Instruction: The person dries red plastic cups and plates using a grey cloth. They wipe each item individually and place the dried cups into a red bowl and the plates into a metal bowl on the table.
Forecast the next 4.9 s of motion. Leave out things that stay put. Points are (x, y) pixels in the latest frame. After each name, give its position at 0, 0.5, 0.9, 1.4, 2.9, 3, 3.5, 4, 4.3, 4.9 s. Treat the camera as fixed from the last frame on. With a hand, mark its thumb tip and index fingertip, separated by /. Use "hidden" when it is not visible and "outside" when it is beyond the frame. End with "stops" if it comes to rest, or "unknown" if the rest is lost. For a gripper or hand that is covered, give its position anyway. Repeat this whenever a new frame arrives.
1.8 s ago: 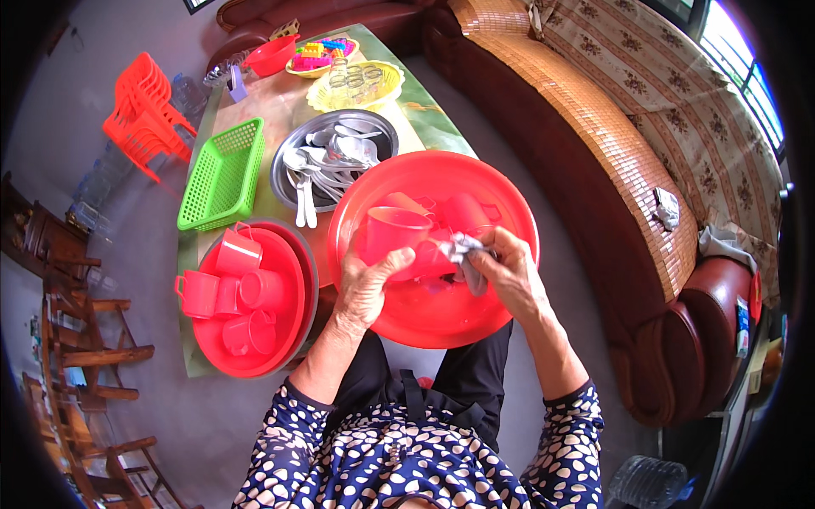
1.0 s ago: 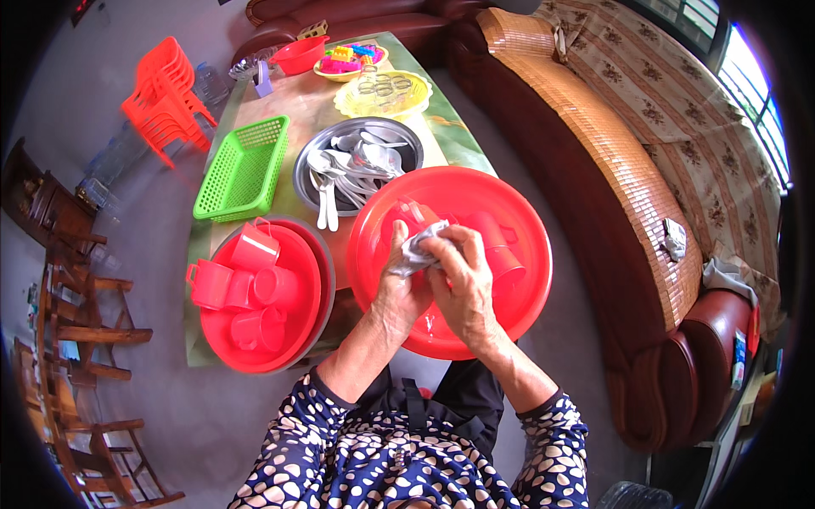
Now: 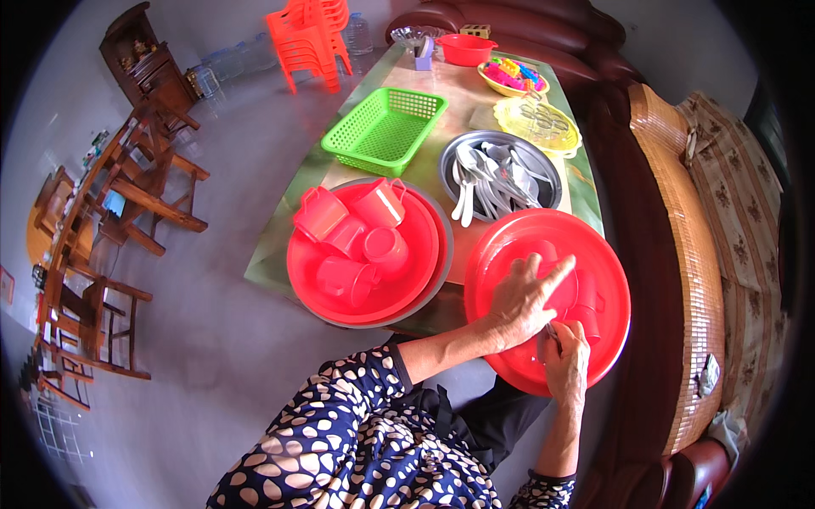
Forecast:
grey cloth: (550, 336) (544, 336) (540, 339) (537, 342) (557, 330) (555, 315) (549, 284) (531, 313) (555, 301) (545, 319)
red plastic cup: (555, 285) (461, 252) (319, 243) (314, 252) stops
red plastic cup: (544, 303) (544, 303) (544, 303) (544, 303) (543, 294) (543, 289) (524, 280) stops
left hand: (549, 310)/(570, 255) (469, 279)/(442, 221) (331, 263)/(301, 224) (323, 269)/(294, 226) (544, 314)/(537, 288) (543, 295)/(544, 295) (529, 270)/(542, 277) (518, 250)/(526, 256) (524, 251)/(542, 263) (538, 279)/(526, 253)
right hand: (550, 339)/(549, 328) (551, 343)/(548, 330) (551, 345)/(547, 332) (550, 350)/(544, 333) (561, 337)/(562, 314) (554, 330)/(561, 305) (544, 313)/(554, 285) (526, 334)/(529, 327) (554, 312)/(564, 300) (556, 316)/(563, 317)

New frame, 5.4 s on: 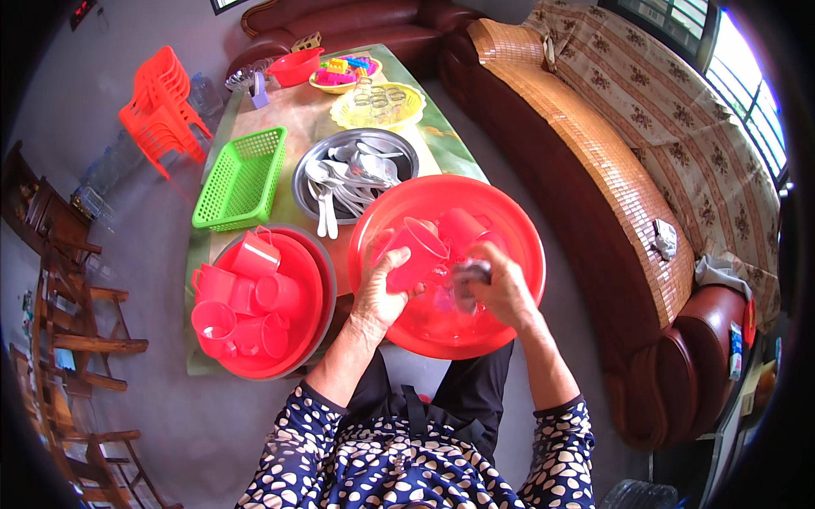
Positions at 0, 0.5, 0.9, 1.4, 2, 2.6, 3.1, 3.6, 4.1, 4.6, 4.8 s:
grey cloth: (469, 282) (445, 251) (447, 286) (444, 290) (427, 259) (445, 226) (449, 239) (460, 286) stops
red plastic cup: (413, 253) (418, 263) (417, 262) (399, 250) (416, 246) (451, 267) (405, 237) (437, 241) (317, 298) (293, 320) (292, 322)
left hand: (400, 248)/(396, 232) (397, 237)/(405, 233) (409, 242)/(407, 239) (392, 242)/(380, 230) (443, 267)/(405, 226) (471, 295)/(447, 242) (408, 236)/(385, 223) (452, 254)/(419, 226) (342, 321)/(300, 290) (314, 341)/(274, 315) (323, 348)/(272, 314)
right hand: (461, 288)/(460, 266) (446, 261)/(439, 232) (441, 283)/(439, 275) (445, 283)/(446, 272) (436, 278)/(423, 245) (460, 231)/(450, 218) (464, 222)/(441, 219) (461, 283)/(457, 273) stops

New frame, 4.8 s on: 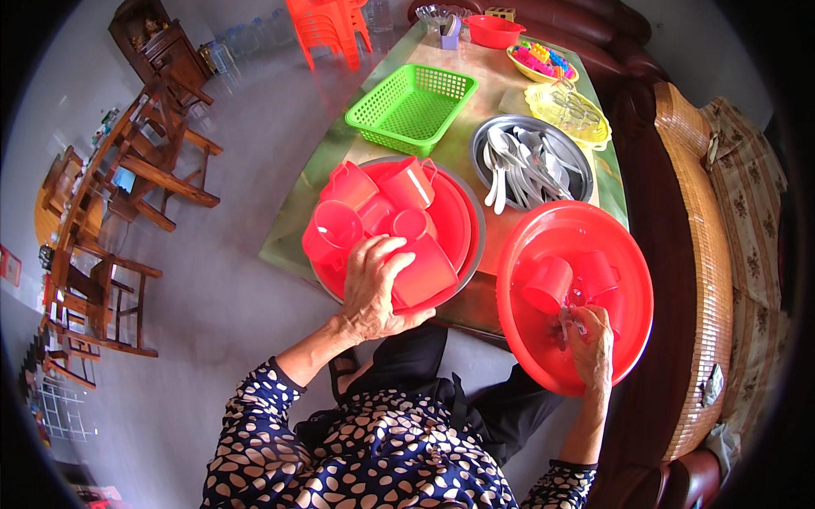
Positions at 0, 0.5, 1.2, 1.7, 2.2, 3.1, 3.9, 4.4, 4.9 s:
grey cloth: (569, 326) (553, 321) (574, 264) (587, 303) (569, 327) (617, 275) (606, 301) (553, 325) (553, 325)
red plastic cup: (548, 284) (550, 281) (556, 270) (578, 282) (569, 258) (580, 279) (583, 279) (584, 277) (585, 289)
left hand: (432, 309)/(412, 252) (560, 298)/(557, 255) (572, 293)/(569, 258) (574, 305)/(580, 252) (578, 276)/(555, 232) (582, 265)/(589, 263) (579, 268)/(595, 264) (597, 298)/(587, 248) (586, 325)/(570, 244)
right hand: (571, 324)/(573, 313) (548, 344)/(551, 328) (575, 286)/(582, 264) (604, 268)/(593, 257) (555, 341)/(562, 309) (617, 276)/(611, 258) (607, 290)/(597, 276) (587, 322)/(607, 274) (592, 300)/(599, 264)

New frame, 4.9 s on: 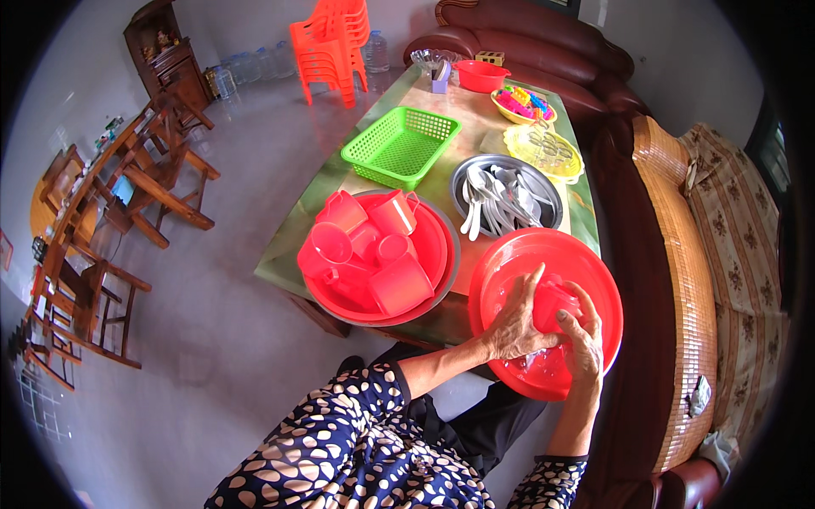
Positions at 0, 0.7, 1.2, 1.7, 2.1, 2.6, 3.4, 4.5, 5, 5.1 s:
grey cloth: (530, 358) (530, 358) (530, 358) (530, 358) (530, 358) (530, 358) (530, 358) (530, 358) (530, 358) (521, 330)
red plastic cup: (326, 247) (326, 247) (326, 247) (314, 252) (320, 233) (300, 213) (237, 190) (273, 186) (280, 186) (280, 186)
red plastic cup: (400, 285) (400, 285) (400, 285) (374, 301) (355, 302) (343, 283) (287, 213) (323, 206) (330, 202) (330, 202)
red plastic cup: (555, 307) (576, 304) (562, 310) (562, 314) (562, 314) (554, 291) (402, 262) (420, 275) stops
red plastic bowl: (374, 256) (374, 256) (377, 260) (362, 269) (357, 268) (350, 247) (275, 203) (309, 199) (305, 197) (317, 193)
large metal bowl: (382, 257) (382, 257) (382, 257) (382, 257) (382, 257) (382, 257) (382, 257) (392, 278) stops
left hand: (558, 340)/(540, 267) (335, 315)/(337, 326) (328, 295)/(317, 307) (305, 296)/(298, 311) (294, 271)/(290, 284) (281, 258)/(289, 262) (233, 233)/(238, 236) (272, 228)/(275, 230) (265, 224)/(265, 242) (267, 219)/(260, 225)
right hand: (561, 314)/(568, 283) (584, 301)/(601, 279) (575, 311)/(589, 285) (575, 314)/(586, 290) (577, 315)/(585, 288) (565, 287)/(577, 262) (397, 284)/(419, 236) (423, 360)/(418, 346) (502, 355)/(499, 335) (525, 357)/(521, 340)

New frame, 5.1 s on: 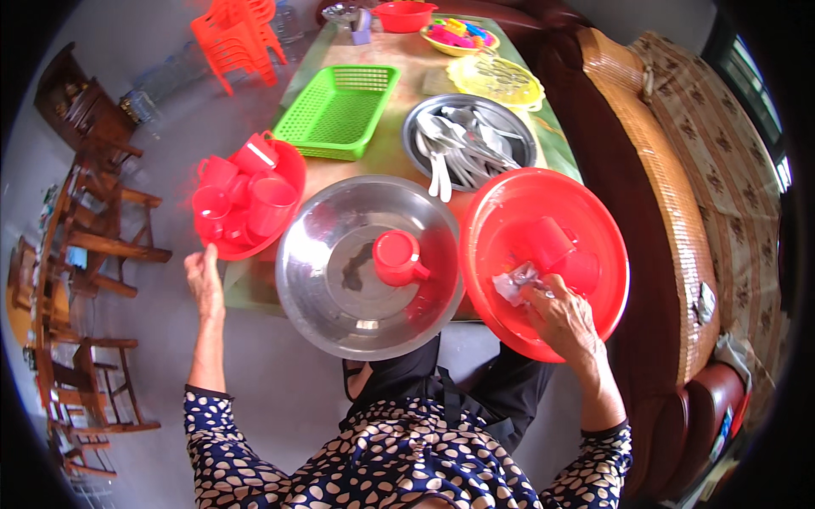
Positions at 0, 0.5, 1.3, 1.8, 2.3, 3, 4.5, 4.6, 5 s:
grey cloth: (518, 282) (507, 289) (536, 297) (549, 237) (558, 256) (534, 285) (558, 270) (556, 267) (550, 294)
red plastic cup: (545, 242) (545, 242) (515, 252) (524, 268) (527, 266) (513, 240) (536, 264) stops
left hand: (211, 246)/(207, 254) (467, 282)/(480, 232) (534, 256)/(519, 249) (528, 231)/(536, 244) (533, 225)/(538, 233) (503, 205)/(510, 216) (536, 289)/(546, 238) (538, 288)/(545, 236) (522, 286)/(551, 247)
right hand: (532, 312)/(522, 295) (507, 305)/(496, 290) (533, 296)/(527, 287) (549, 237)/(549, 218) (558, 261)/(554, 246) (532, 309)/(530, 296) (557, 277)/(555, 251) (554, 270)/(552, 246) (543, 299)/(539, 288)

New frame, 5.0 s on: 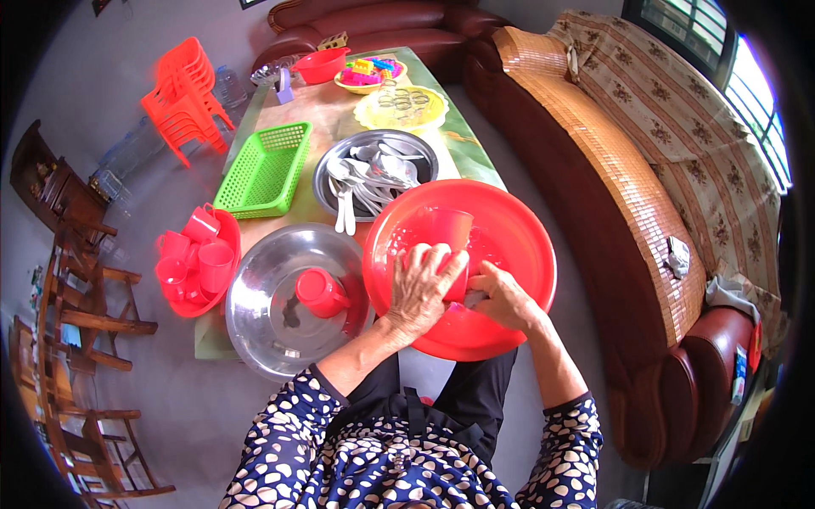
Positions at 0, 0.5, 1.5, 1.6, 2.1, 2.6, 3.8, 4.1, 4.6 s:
grey cloth: (475, 296) (484, 293) (463, 306) (480, 305) (469, 309) (474, 310) (464, 264) (453, 256) (484, 276)
red plastic cup: (448, 275) (444, 274) (442, 278) (453, 277) (316, 268) (281, 289) (272, 293) stops
red plastic cup: (450, 229) (450, 229) (450, 229) (450, 229) (450, 229) (450, 229) (453, 245) (436, 262) (432, 260)
left hand: (447, 295)/(461, 252) (443, 294)/(455, 246) (442, 283)/(456, 253) (450, 284)/(467, 256) (346, 286)/(292, 243) (302, 303)/(261, 276) (452, 248)/(447, 248) (445, 271)/(449, 259) (421, 250)/(413, 241)
right hand: (470, 303)/(464, 293) (491, 298)/(484, 280) (468, 313)/(458, 306) (481, 311)/(472, 300) (487, 309)/(477, 296) (491, 306)/(483, 294) (466, 278)/(460, 251) (461, 267)/(451, 244) (488, 272)/(485, 263)

